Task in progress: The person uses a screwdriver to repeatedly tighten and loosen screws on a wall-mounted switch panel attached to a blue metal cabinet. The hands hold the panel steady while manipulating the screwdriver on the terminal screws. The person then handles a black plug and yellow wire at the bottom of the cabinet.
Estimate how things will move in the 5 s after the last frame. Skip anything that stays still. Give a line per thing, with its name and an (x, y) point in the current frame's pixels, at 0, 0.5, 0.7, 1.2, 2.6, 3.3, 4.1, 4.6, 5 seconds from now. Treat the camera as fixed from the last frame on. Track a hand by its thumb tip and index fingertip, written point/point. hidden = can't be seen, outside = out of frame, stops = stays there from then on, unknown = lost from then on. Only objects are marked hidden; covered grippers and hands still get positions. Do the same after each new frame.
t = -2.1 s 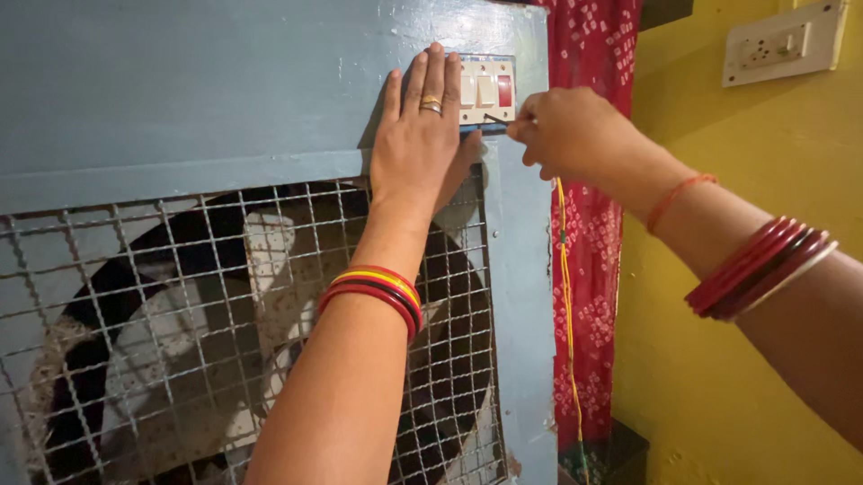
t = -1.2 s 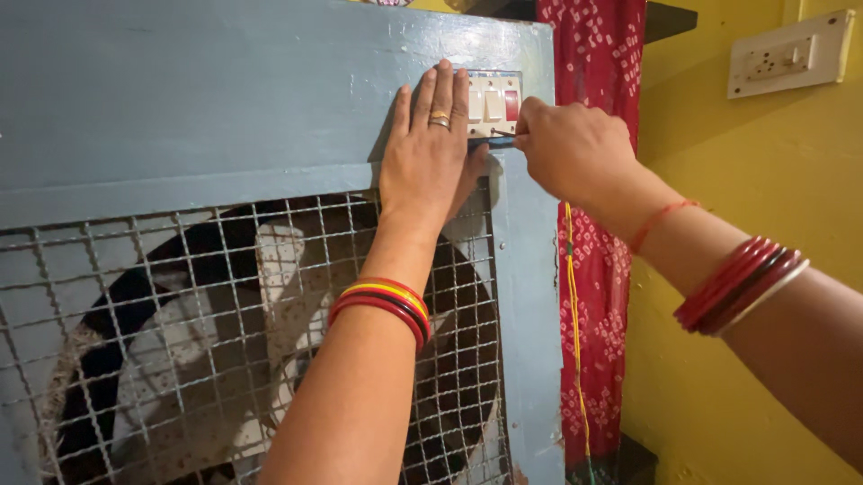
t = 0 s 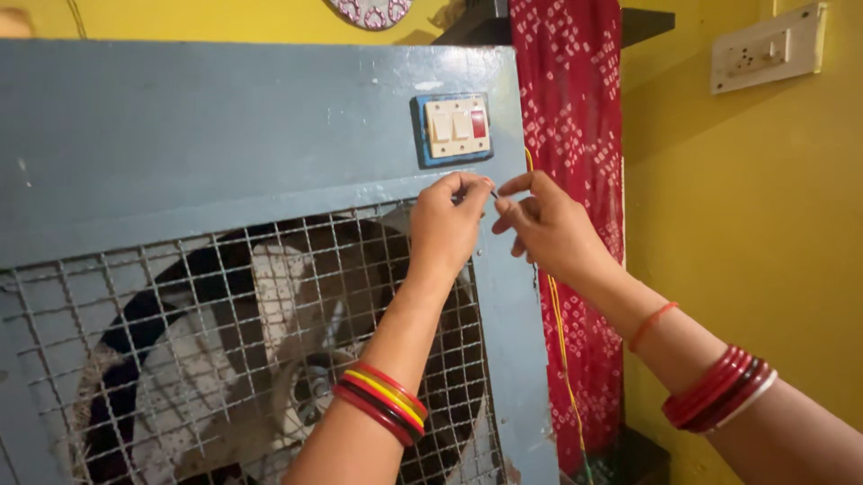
amber tester screwdriver: (512, 212) (547, 140) (554, 115) (557, 96) (517, 92) (519, 91) (582, 49) (558, 54) (549, 55)
left hand: (486, 179)/(487, 186) (508, 153)/(464, 98) (512, 148)/(447, 73) (514, 147)/(467, 80) (515, 143)/(468, 81) (515, 144)/(473, 80) (523, 92)/(516, 77) (536, 92)/(523, 68) (536, 95)/(521, 69)
right hand: (499, 203)/(504, 197) (554, 152)/(540, 128) (560, 120)/(554, 108) (562, 99)/(556, 91) (533, 91)/(556, 85) (543, 84)/(537, 83) (552, 66)/(577, 40) (558, 76)/(567, 47) (553, 76)/(564, 38)

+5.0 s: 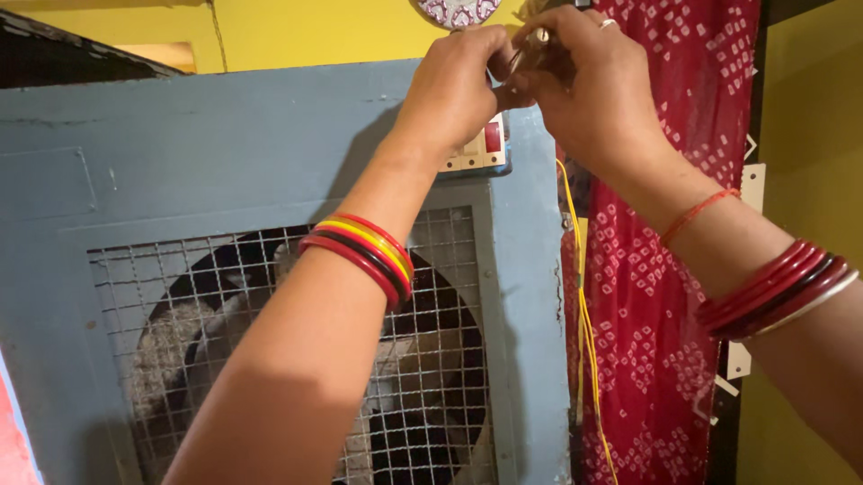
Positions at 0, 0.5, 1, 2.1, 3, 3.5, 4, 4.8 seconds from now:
amber tester screwdriver: (529, 51) (527, 60) (536, 67) (543, 69) (538, 68) (537, 72) (553, 84) (538, 192)
left hand: (526, 96)/(505, 67) (517, 102)/(503, 78) (517, 94)/(499, 64) (512, 98)/(501, 78) (518, 95)/(509, 71) (518, 103)/(503, 81) (524, 123)/(516, 66) (510, 154)/(504, 103)
right hand: (526, 76)/(531, 31) (532, 78)/(528, 30) (519, 82)/(521, 36) (521, 83)/(523, 42) (524, 84)/(520, 39) (524, 88)/(525, 39) (552, 87)/(563, 62) (534, 200)/(535, 187)

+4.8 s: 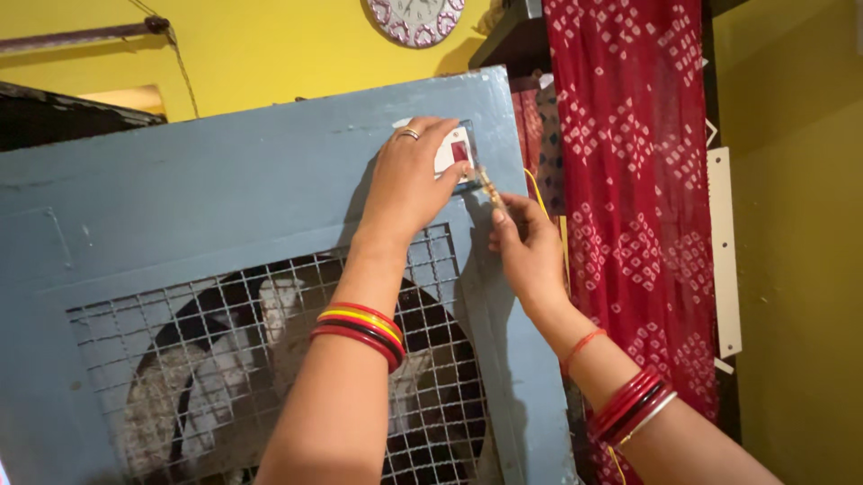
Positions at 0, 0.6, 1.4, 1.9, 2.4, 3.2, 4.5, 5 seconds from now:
amber tester screwdriver: (499, 205) (519, 136) (507, 98) (476, 83) (468, 90) (457, 95) (450, 90) (450, 91)
left hand: (466, 172)/(453, 123) (473, 172)/(422, 106) (477, 169)/(416, 101) stops
right hand: (496, 213)/(496, 199) (514, 136)/(540, 118) (503, 101)/(533, 67) (473, 79)/(486, 42) (477, 88)/(480, 63) (450, 76)/(461, 54) (462, 78)/(454, 50) (478, 77)/(461, 55)

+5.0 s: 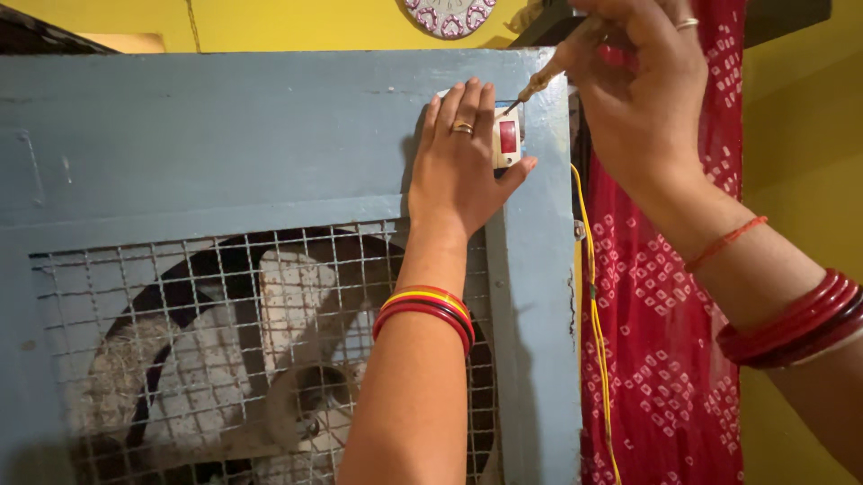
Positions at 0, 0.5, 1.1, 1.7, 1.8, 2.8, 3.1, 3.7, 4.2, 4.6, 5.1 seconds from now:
amber tester screwdriver: (556, 65) (550, 69) (520, 65) (518, 64) (517, 64) (529, 65) (524, 62) (521, 66) (522, 64) (525, 66) (509, 64)
right hand: (589, 52)/(584, 21) (574, 64)/(576, 12) (515, 48)/outside (535, 60)/(526, 11) (530, 61)/(526, 10) (534, 45)/(534, 11) (530, 47)/(527, 0) (527, 40)/(516, 13) (537, 42)/outside (544, 51)/outside (529, 60)/(501, 11)

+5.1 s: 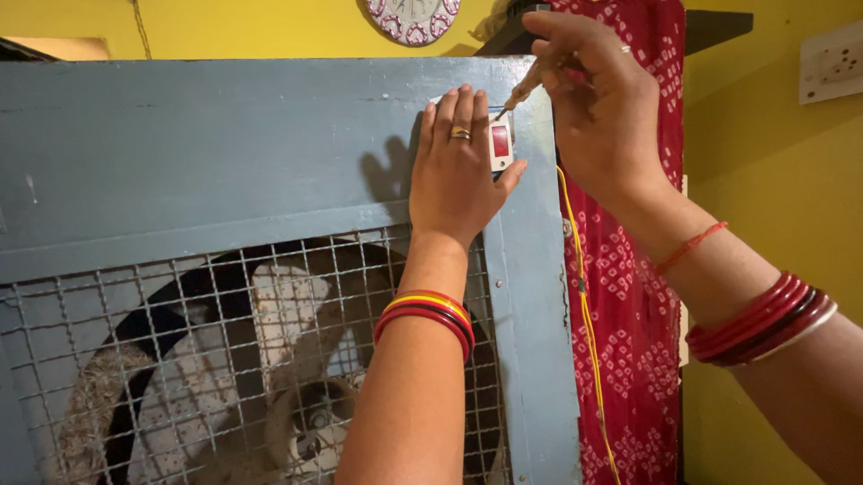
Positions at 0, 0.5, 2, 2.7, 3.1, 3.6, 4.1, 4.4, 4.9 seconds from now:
amber tester screwdriver: (537, 75) (577, 84) (567, 138) (572, 120) (563, 135) (585, 138) (585, 176) (583, 168) (562, 152)
left hand: (522, 164)/(476, 90) (521, 164)/(474, 92) (530, 164)/(489, 91) (525, 162)/(509, 103) (526, 167)/(509, 114) (524, 178)/(500, 106) (523, 182)/(499, 104) (522, 180)/(497, 104) (526, 176)/(529, 108)
right hand: (553, 71)/(533, 27) (609, 61)/(613, 47) (603, 134)/(598, 123) (588, 125)/(575, 113) (573, 137)/(562, 130) (603, 146)/(598, 131) (594, 193)/(591, 175) (592, 178)/(584, 166) (577, 159)/(560, 136)

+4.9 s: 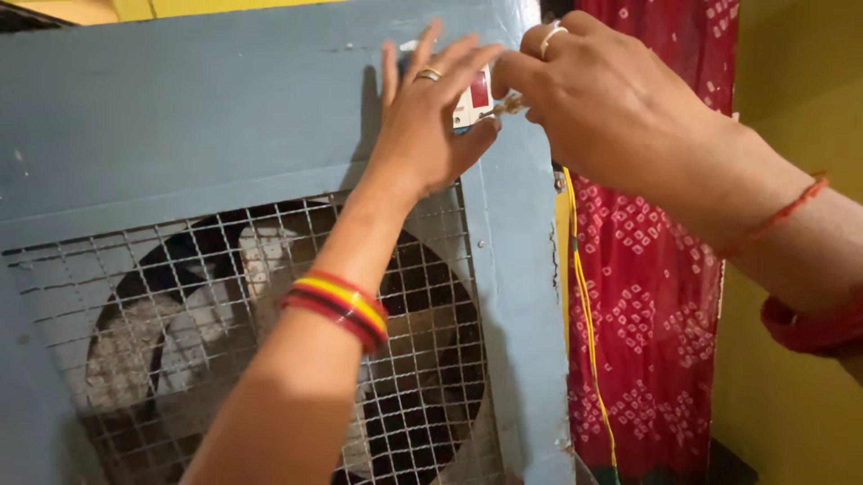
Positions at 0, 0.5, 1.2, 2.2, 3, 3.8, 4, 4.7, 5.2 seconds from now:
amber tester screwdriver: (519, 101) (503, 65) (499, 60) (505, 64) (493, 64) (490, 62) (487, 67) (502, 72) (521, 64)
left hand: (494, 127)/(494, 47) (509, 93)/(511, 71) (509, 96)/(512, 66) (512, 93)/(505, 64) (515, 89)/(493, 63) (509, 79)/(486, 52) (503, 87)/(489, 59) (503, 120)/(512, 62) (492, 94)/(510, 66)
right hand: (538, 109)/(515, 81) (541, 72)/(500, 14) (506, 68)/(509, 38) (516, 70)/(506, 45) (510, 66)/(503, 49) (512, 59)/(484, 46) (499, 78)/(490, 45) (502, 87)/(532, 61) (492, 83)/(550, 47)

